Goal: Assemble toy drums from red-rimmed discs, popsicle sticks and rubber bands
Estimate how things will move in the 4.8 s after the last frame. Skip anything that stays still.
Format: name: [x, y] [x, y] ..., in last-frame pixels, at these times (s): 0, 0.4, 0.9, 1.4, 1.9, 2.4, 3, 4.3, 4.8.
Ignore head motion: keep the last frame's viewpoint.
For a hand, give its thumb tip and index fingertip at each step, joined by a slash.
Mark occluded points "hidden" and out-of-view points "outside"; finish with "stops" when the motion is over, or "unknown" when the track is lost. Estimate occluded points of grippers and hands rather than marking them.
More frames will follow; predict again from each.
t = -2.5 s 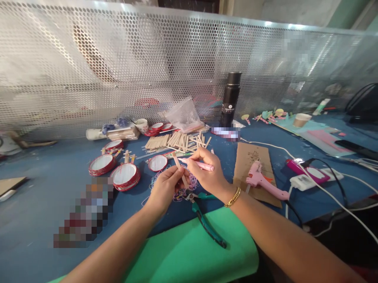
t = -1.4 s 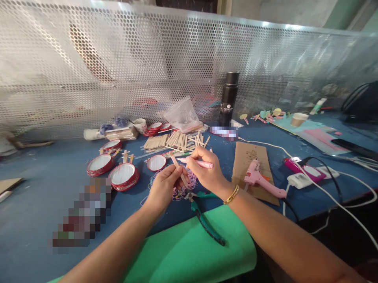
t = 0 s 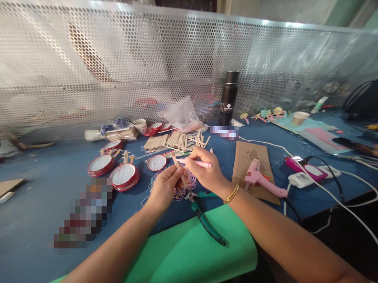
right hand: [186, 160]/[193, 166] [188, 158]/[194, 166] [187, 159]/[193, 166] [188, 158]/[194, 166] [187, 158]/[194, 166] [187, 159]/[193, 166] [187, 158]/[193, 166] [186, 159]/[193, 166] [187, 155]/[186, 155]

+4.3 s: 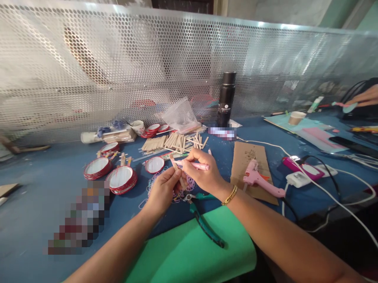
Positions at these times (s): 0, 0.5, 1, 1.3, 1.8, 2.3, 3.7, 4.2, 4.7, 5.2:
wooden popsicle stick: [176, 168] [174, 168] [177, 169] [178, 170] [177, 168] [177, 170] [168, 165] [166, 165] [158, 160] [160, 161]
left hand: [187, 169]/[184, 180] [184, 165]/[185, 173] [187, 167]/[185, 177] [188, 168]/[186, 179] [187, 168]/[185, 179] [186, 167]/[185, 179] [177, 163]/[179, 170] [184, 167]/[179, 170] [172, 161]/[168, 167] [174, 162]/[171, 168]
right hand: [184, 161]/[191, 168] [184, 156]/[184, 157] [188, 157]/[194, 166] [186, 159]/[192, 167] [185, 159]/[191, 167] [188, 158]/[192, 167] [207, 159]/[202, 158] [179, 170]/[176, 163] [187, 160]/[191, 164] [185, 161]/[189, 164]

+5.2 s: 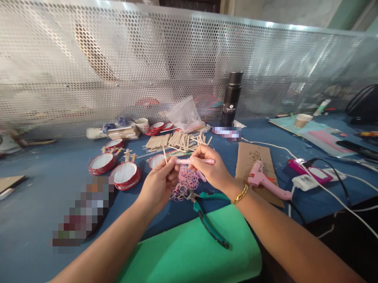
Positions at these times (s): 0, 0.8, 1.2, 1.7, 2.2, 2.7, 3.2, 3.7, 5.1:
wooden popsicle stick: [165, 157] [163, 157] [167, 158] [164, 157] [178, 160] [172, 157] [175, 157] [176, 160] [182, 166]
pink marker: [195, 161] [207, 152] hidden hidden hidden hidden hidden hidden hidden
white marker: [204, 170] [204, 170] [204, 170] [195, 157] [201, 158] [204, 150] [204, 154] [204, 155] [201, 161]
left hand: [179, 159]/[176, 165] [176, 157]/[175, 156] [177, 160]/[178, 161] [182, 161]/[177, 158] [189, 163]/[187, 175] [184, 156]/[181, 166] [182, 158]/[183, 165] [186, 163]/[185, 169] [193, 167]/[189, 178]
right hand: [191, 158]/[194, 162] [201, 155]/[199, 152] [204, 168]/[204, 168] [198, 161]/[198, 162] [189, 151]/[189, 163] [192, 149]/[191, 145] [190, 160]/[192, 153] [191, 157]/[193, 153] [192, 159]/[196, 167]

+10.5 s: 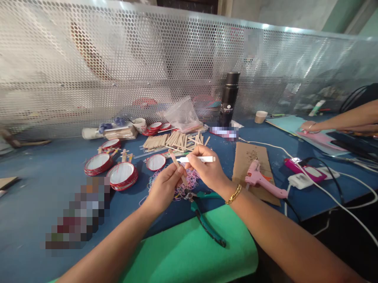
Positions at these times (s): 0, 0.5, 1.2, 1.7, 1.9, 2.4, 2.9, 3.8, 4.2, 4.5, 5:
left hand: [189, 165]/[184, 177] [189, 165]/[185, 178] [189, 165]/[184, 177] [189, 165]/[184, 177] [188, 164]/[183, 178] [189, 165]/[186, 176] [192, 168]/[191, 174] [188, 165]/[186, 177] stops
right hand: [188, 155]/[192, 164] [190, 154]/[193, 163] [188, 154]/[192, 163] [188, 154]/[192, 163] [188, 155]/[192, 163] [182, 157]/[181, 154] [181, 162]/[186, 154] [192, 152]/[188, 156] [188, 157]/[193, 163] stops

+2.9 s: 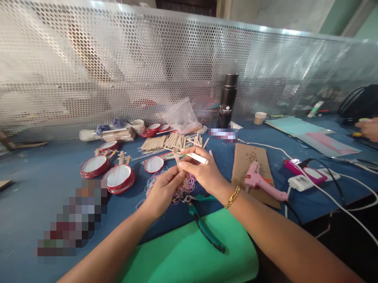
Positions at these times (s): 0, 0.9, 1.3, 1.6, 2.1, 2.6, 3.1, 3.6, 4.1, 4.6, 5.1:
left hand: [190, 171]/[189, 177] [186, 168]/[185, 180] stops
right hand: [179, 165]/[184, 156] [190, 155]/[186, 158] [186, 160]/[191, 166] stops

